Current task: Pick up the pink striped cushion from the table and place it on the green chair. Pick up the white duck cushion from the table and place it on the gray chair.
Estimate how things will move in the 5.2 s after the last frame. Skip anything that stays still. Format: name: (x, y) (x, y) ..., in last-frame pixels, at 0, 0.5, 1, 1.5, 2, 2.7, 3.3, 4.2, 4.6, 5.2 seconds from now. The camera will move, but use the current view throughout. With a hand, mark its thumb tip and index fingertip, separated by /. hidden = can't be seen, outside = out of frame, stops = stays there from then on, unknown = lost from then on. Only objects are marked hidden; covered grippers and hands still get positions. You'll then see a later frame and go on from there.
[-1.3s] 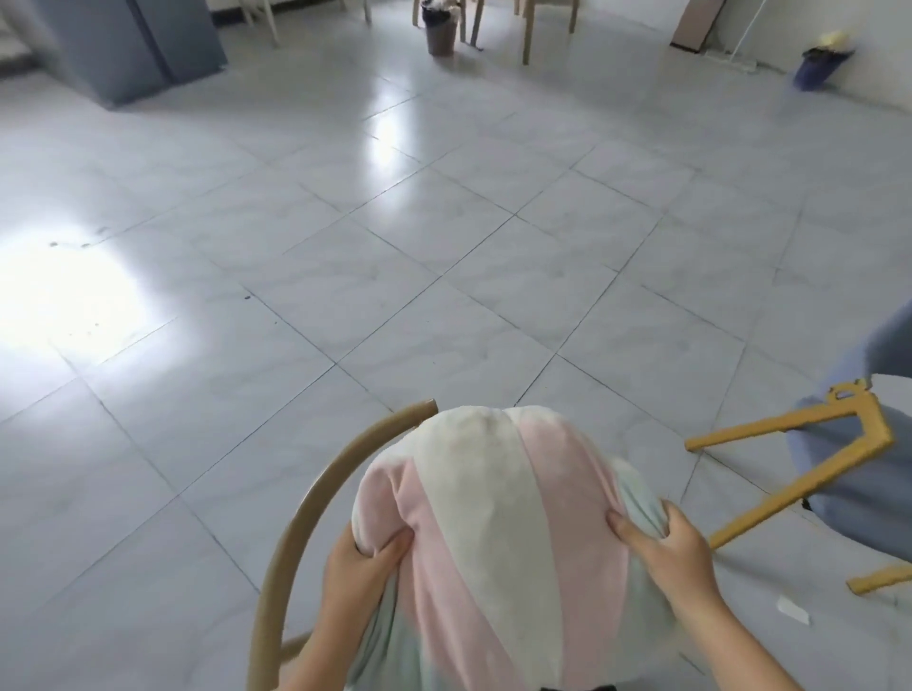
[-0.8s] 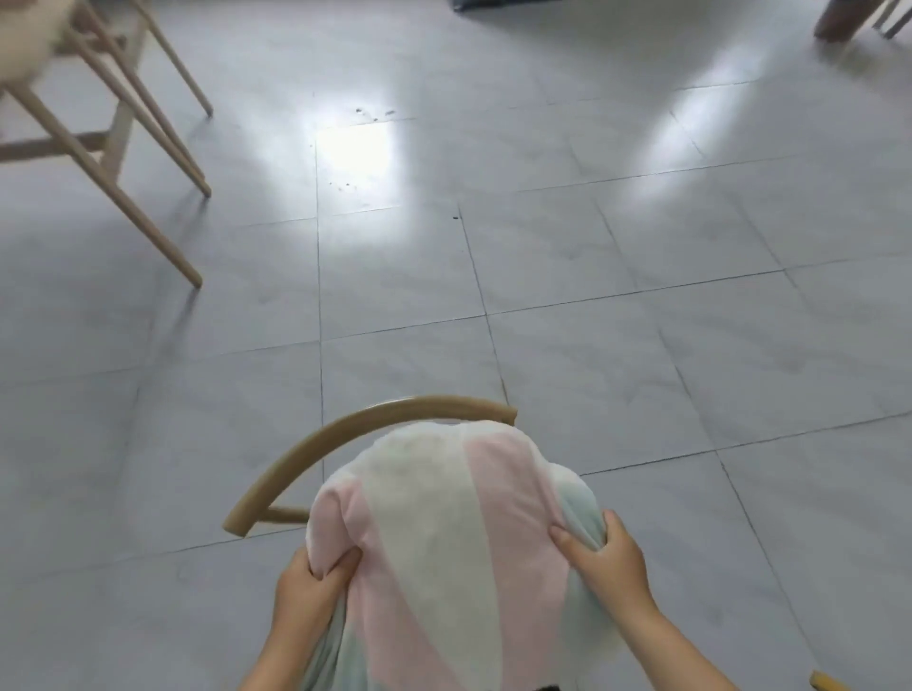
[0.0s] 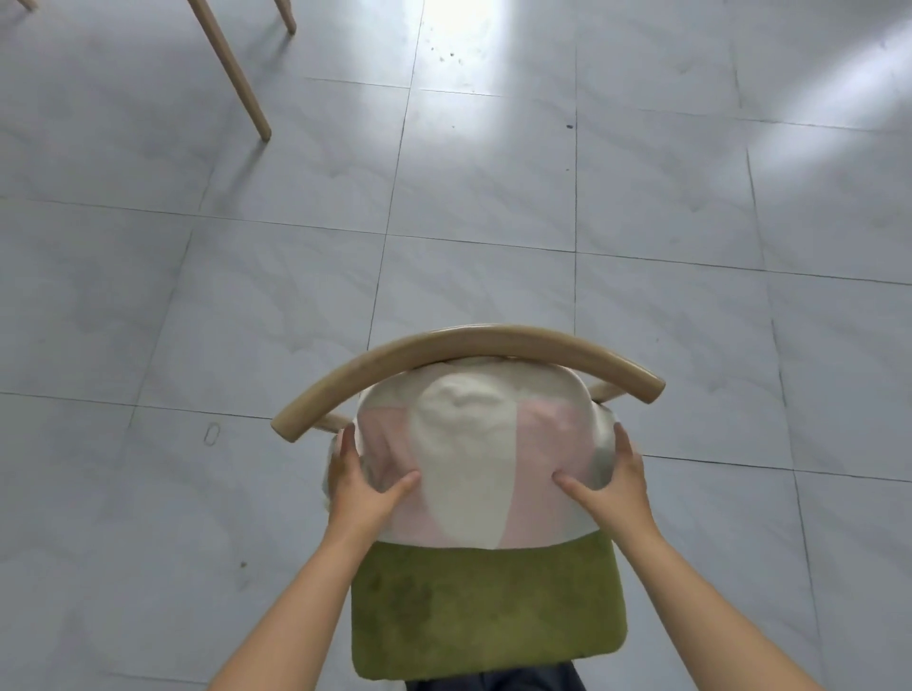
left hand: (420, 469)/(348, 417) (408, 440)/(387, 442) (427, 506)/(362, 466) (422, 513)/(383, 496) (415, 505)/(379, 499) (434, 515)/(361, 476) (398, 517)/(331, 489) (325, 680)/(295, 642) outside outside
right hand: (549, 470)/(611, 418) (546, 437)/(581, 416) (464, 477)/(455, 415) (496, 445)/(540, 380) (529, 435)/(557, 382) (509, 508)/(557, 442) (534, 497)/(577, 441) outside/(423, 610) outside/(129, 629) outside

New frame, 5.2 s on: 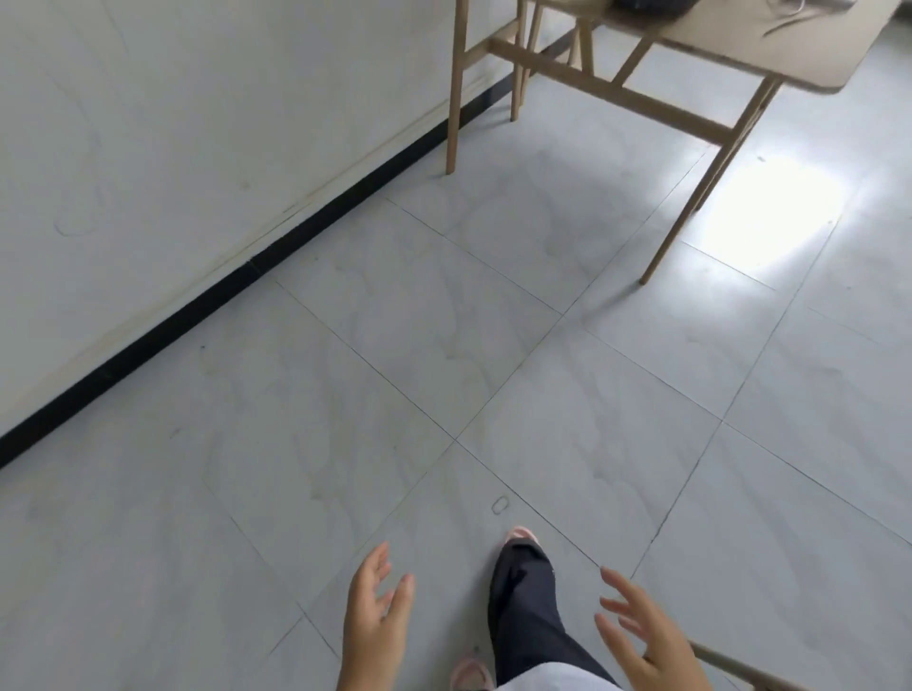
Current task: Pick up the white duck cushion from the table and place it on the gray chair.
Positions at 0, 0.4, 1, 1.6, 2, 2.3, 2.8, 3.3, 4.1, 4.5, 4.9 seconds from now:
white duck cushion: hidden outside outside outside outside outside outside outside outside outside (465, 28)
left hand: (406, 583)/(393, 542) (395, 270)/(387, 242) (399, 55)/(398, 38) outside outside outside outside outside outside outside outside
right hand: (605, 638)/(599, 572) (538, 227)/(546, 239) outside/(477, 18) outside outside outside outside outside outside outside/(410, 12) (428, 2)/outside

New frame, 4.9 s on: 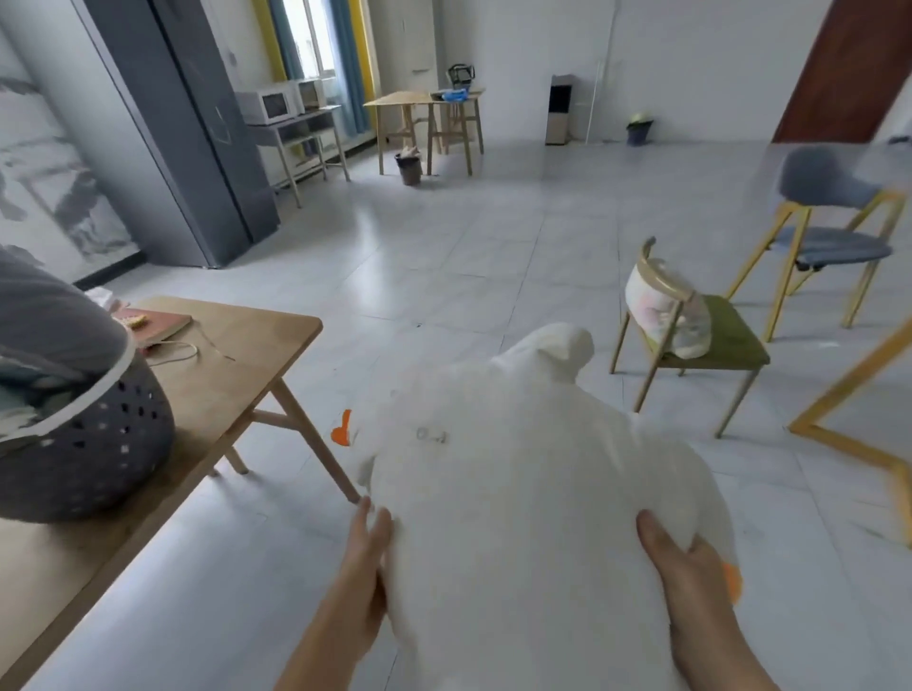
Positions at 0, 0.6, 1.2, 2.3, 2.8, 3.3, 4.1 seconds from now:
white duck cushion: (527, 527) (532, 325) (504, 237) (634, 164) (754, 154) (862, 144) (877, 179)
left hand: (404, 508)/(390, 474) (489, 301)/(473, 301) (478, 206)/(467, 223) (621, 143)/(620, 156) (739, 134)/(738, 150) (848, 130)/(841, 142) (838, 181)/(837, 191)
right hand: (633, 512)/(631, 517) (576, 312)/(596, 313) (533, 224)/(543, 226) (648, 161)/(659, 170) (770, 162)/(778, 170) (877, 149)/(884, 162) (888, 169)/(894, 174)

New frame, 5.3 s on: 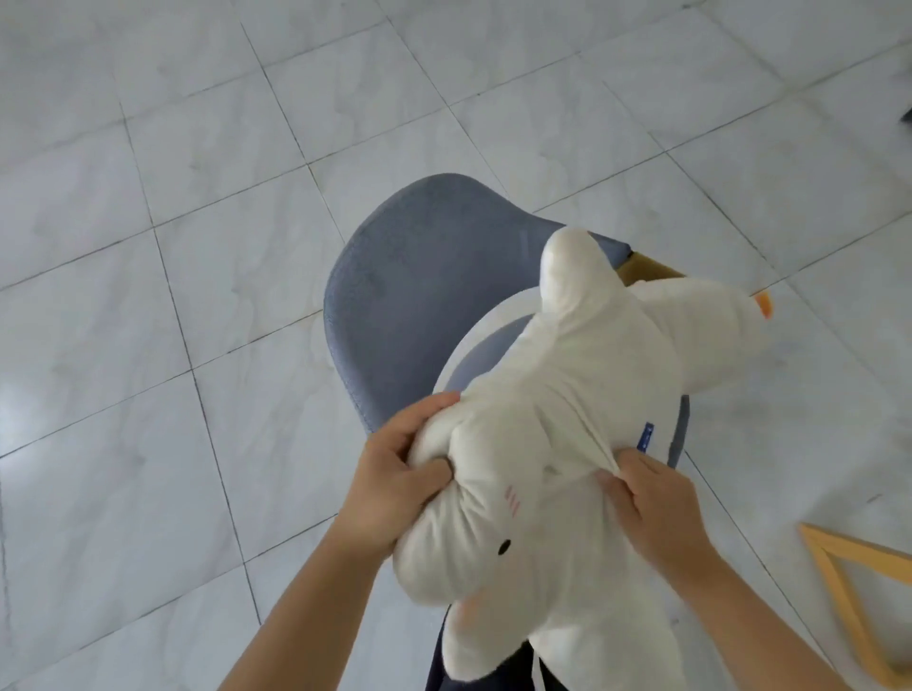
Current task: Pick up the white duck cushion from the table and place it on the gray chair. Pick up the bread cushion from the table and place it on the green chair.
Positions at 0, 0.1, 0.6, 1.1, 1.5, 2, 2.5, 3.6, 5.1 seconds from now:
white duck cushion: (570, 456) (573, 437) (514, 375) (498, 377) (512, 375) (498, 377) (505, 366) hidden hidden
left hand: (454, 473)/(464, 408) (476, 395)/(484, 350) (421, 372)/(427, 372) (546, 504)/(476, 425) (515, 451)/(472, 414) (568, 509)/(469, 465) (541, 514)/(499, 479) outside unknown
right hand: (598, 463)/(624, 499) (592, 424)/(617, 460) (519, 366)/(524, 388) (530, 391)/(540, 329) (523, 378)/(526, 323) (545, 361)/(562, 302) (579, 422)/(582, 373) outside unknown

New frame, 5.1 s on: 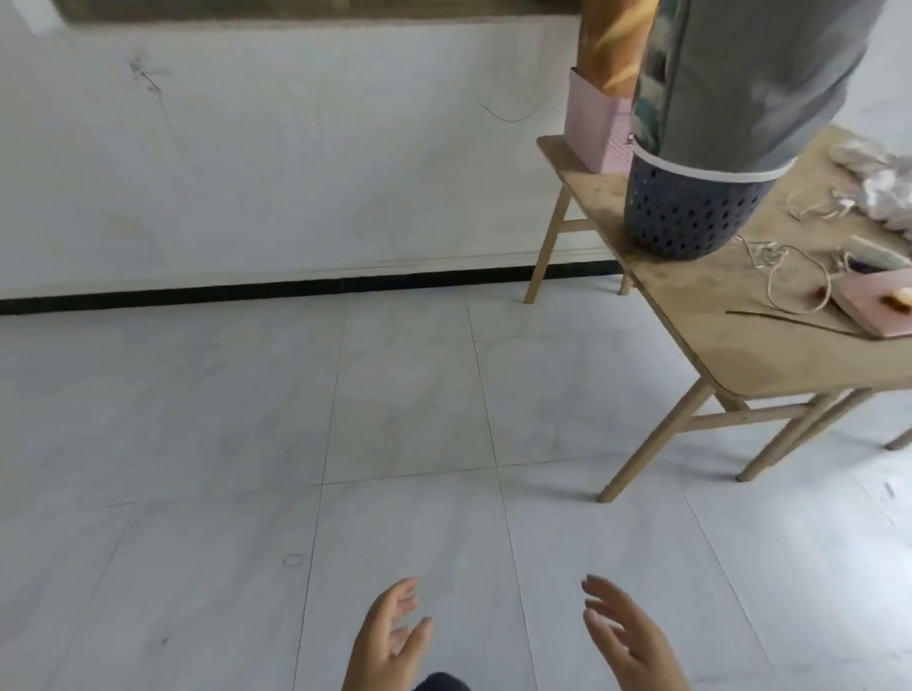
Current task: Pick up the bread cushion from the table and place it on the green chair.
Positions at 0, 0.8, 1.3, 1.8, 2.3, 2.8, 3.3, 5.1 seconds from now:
bread loaf cushion: (616, 43) (616, 43) (616, 43) (616, 43) (612, 51) (614, 56) (630, 15) (416, 143)
left hand: (434, 635)/(428, 595) (409, 281)/(410, 269) (483, 196)/(482, 191) (525, 108)/(526, 101) outside outside outside (465, 104)/(470, 112)
right hand: (588, 628)/(579, 581) (482, 238)/(487, 248) (533, 159)/(545, 172) (572, 67)/(581, 64) (622, 12)/(639, 16) (629, 19)/(631, 33) outside (441, 92)/(431, 98)

